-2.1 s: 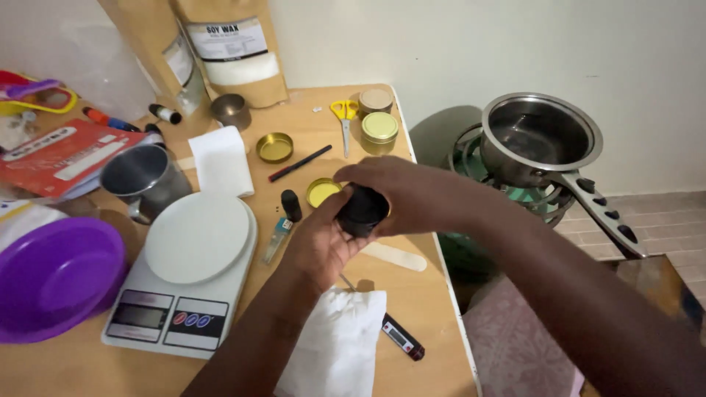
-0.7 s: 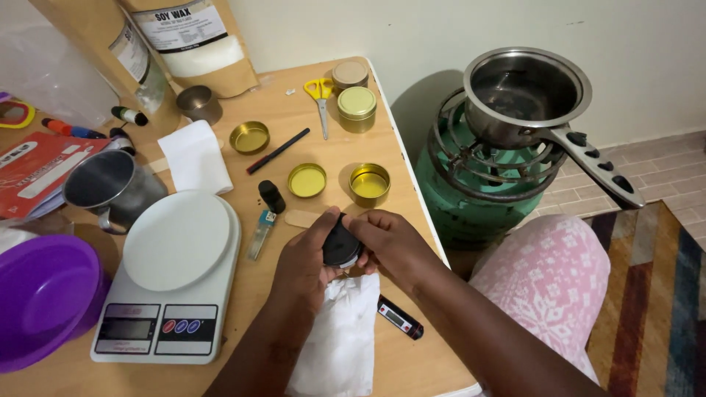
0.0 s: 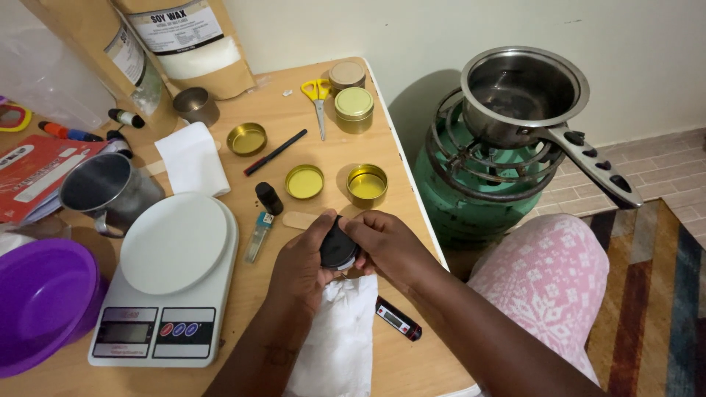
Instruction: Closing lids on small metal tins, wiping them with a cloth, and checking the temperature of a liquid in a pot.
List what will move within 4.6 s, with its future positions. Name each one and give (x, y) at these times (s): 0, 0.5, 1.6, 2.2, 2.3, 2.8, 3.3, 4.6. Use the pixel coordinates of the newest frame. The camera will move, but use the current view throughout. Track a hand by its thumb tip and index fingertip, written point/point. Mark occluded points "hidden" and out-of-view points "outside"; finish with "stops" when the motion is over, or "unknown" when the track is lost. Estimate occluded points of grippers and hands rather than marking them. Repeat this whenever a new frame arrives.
small jar with black lid: (339, 247) (332, 247) (331, 252) (324, 240) (324, 242) (329, 215) (353, 121) (353, 141)
left hand: (328, 214)/(337, 222) (318, 215)/(326, 227) (320, 210)/(330, 222) (279, 202)/(319, 223) (275, 200)/(320, 224) (273, 204)/(328, 213) (280, 209)/(327, 212) (236, 218)/(278, 216)
right hand: (345, 225)/(344, 237) (336, 214)/(335, 236) (326, 215)/(332, 239) (324, 252)/(321, 192) (328, 284)/(307, 211) (331, 245)/(310, 182) (347, 147)/(349, 105) (291, 197)/(290, 168)

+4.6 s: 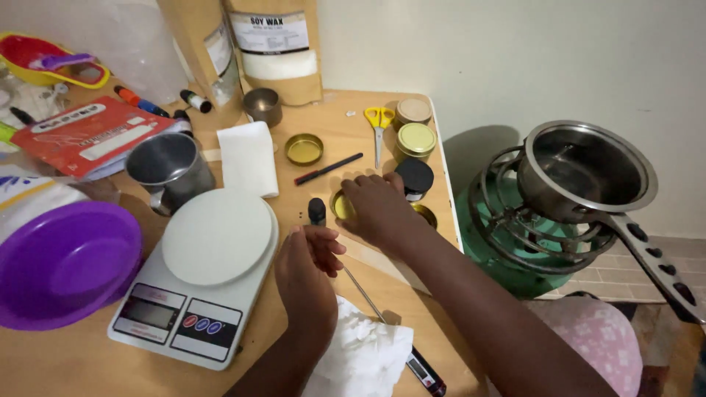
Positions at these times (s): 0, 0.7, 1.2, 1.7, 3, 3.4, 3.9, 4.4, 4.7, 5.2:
gold tin lid: (343, 206) (399, 234) (422, 255) (494, 245) (385, 275) (379, 269) (380, 275) (374, 268) (370, 264) (380, 275)
white wiping cloth: (364, 353) (364, 353) (364, 353) (364, 353) (407, 268) (409, 263) (434, 276) (415, 275) (405, 286) (402, 291)
left hand: (294, 231)/(335, 240) (374, 238)/(382, 218) (385, 246)/(402, 249) (376, 241)/(391, 252) (376, 242)/(419, 246) (371, 245)/(407, 245) (378, 249)/(404, 252) (379, 254)/(414, 257) (359, 248)/(395, 248) (371, 256)/(401, 260)
right hand: (339, 219)/(344, 189) (400, 279)/(443, 193) (419, 299)/(445, 232) (537, 258)/(466, 242) (413, 298)/(404, 266) (401, 319)/(390, 259) (404, 315)/(404, 264) (393, 328)/(379, 278) (383, 343)/(365, 287) (393, 349)/(375, 318)

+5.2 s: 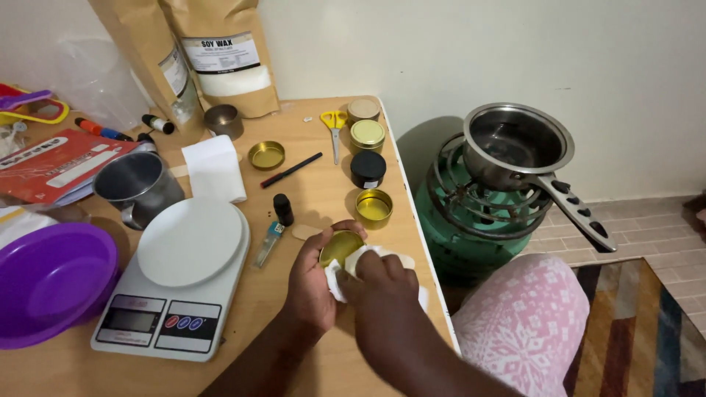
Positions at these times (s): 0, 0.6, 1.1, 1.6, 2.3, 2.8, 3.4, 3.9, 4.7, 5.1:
gold tin lid: (341, 249) (332, 248) (334, 250) (334, 250) (308, 239) (290, 230) (368, 228) (373, 199) (369, 200) (367, 200)
white wiping cloth: (366, 266) (393, 248) (383, 250) (369, 255) (358, 252) (314, 331) (342, 337) stops
left hand: (328, 231)/(354, 231) (314, 222)/(348, 212) (316, 223)/(357, 213) (307, 223)/(367, 221) (295, 227)/(341, 229) (235, 201)/(302, 183) (296, 209)/(351, 211) (307, 218)/(332, 203) (357, 252)/(368, 205) (358, 252)/(368, 205)
right hand: (359, 311)/(340, 287) (410, 265)/(393, 225) (407, 275)/(382, 247) (357, 288)/(354, 255) (349, 304)/(336, 246) (318, 327)/(317, 299) (369, 263)/(376, 200) (372, 223)/(360, 183) (372, 218)/(365, 192) (370, 219)/(365, 190)

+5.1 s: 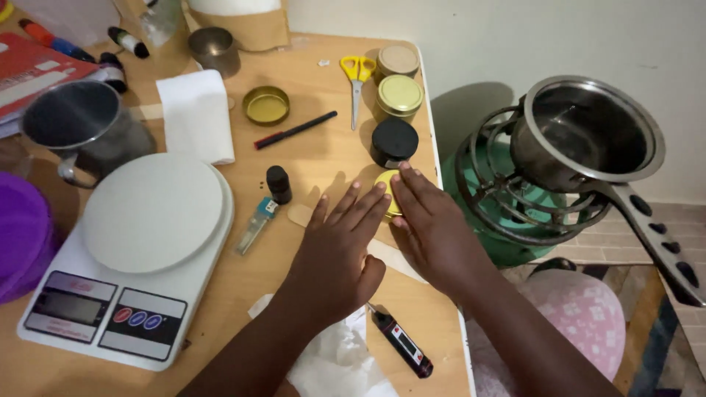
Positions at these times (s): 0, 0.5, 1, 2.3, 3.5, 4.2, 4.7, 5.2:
white wiping cloth: (331, 355) (331, 355) (353, 357) (319, 196) (315, 215) (311, 207) (341, 243) (332, 219)
digital probe thermometer: (393, 331) (393, 331) (393, 331) (408, 307) (403, 306) (404, 307) (403, 311) (401, 313)
left hand: (369, 263)/(391, 200) (362, 240)/(362, 174) (395, 332)/(363, 264) (310, 217)/(333, 203) (305, 221)/(328, 217) (309, 208)/(325, 208) (344, 204)/(350, 212) (335, 203)/(326, 224)
right hand: (391, 219)/(389, 178) (392, 209)/(395, 172) (424, 288)/(423, 276) (416, 354)/(423, 318) (403, 342)/(414, 314) (413, 341)/(412, 317) unknown

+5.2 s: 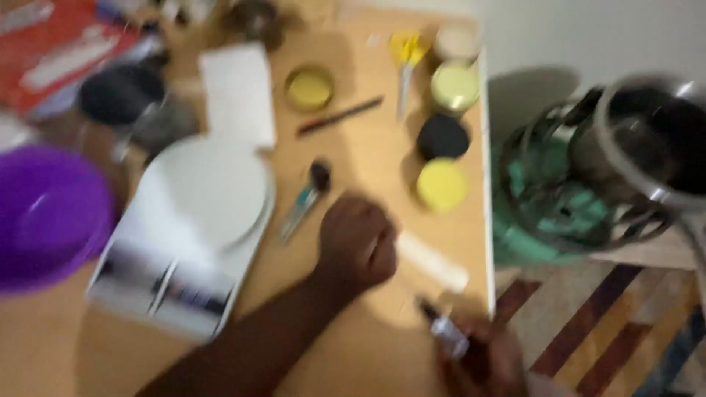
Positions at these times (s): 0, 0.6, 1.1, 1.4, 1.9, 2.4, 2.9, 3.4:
white wiping cloth: (381, 239) (372, 219) (377, 230) (383, 249) (377, 83) (370, 133) stops
digital probe thermometer: (437, 323) (452, 313) (422, 317) (425, 319) (429, 311) (429, 311) (419, 302) (409, 238)
left hand: (387, 223)/(376, 244) (372, 228)/(371, 194) (395, 214)/(370, 232) (379, 192)/(343, 232) (377, 65)/(371, 63) (201, 250)/(213, 223) (52, 343)/(29, 335) (111, 325)/(110, 313)
right hand: (447, 346)/(463, 370) (457, 348)/(464, 332) (424, 363)/(441, 330) (452, 369)/(458, 343) (460, 361)/(465, 335) (461, 354)/(478, 331) (409, 337)/(417, 301) (406, 259)/(409, 245)

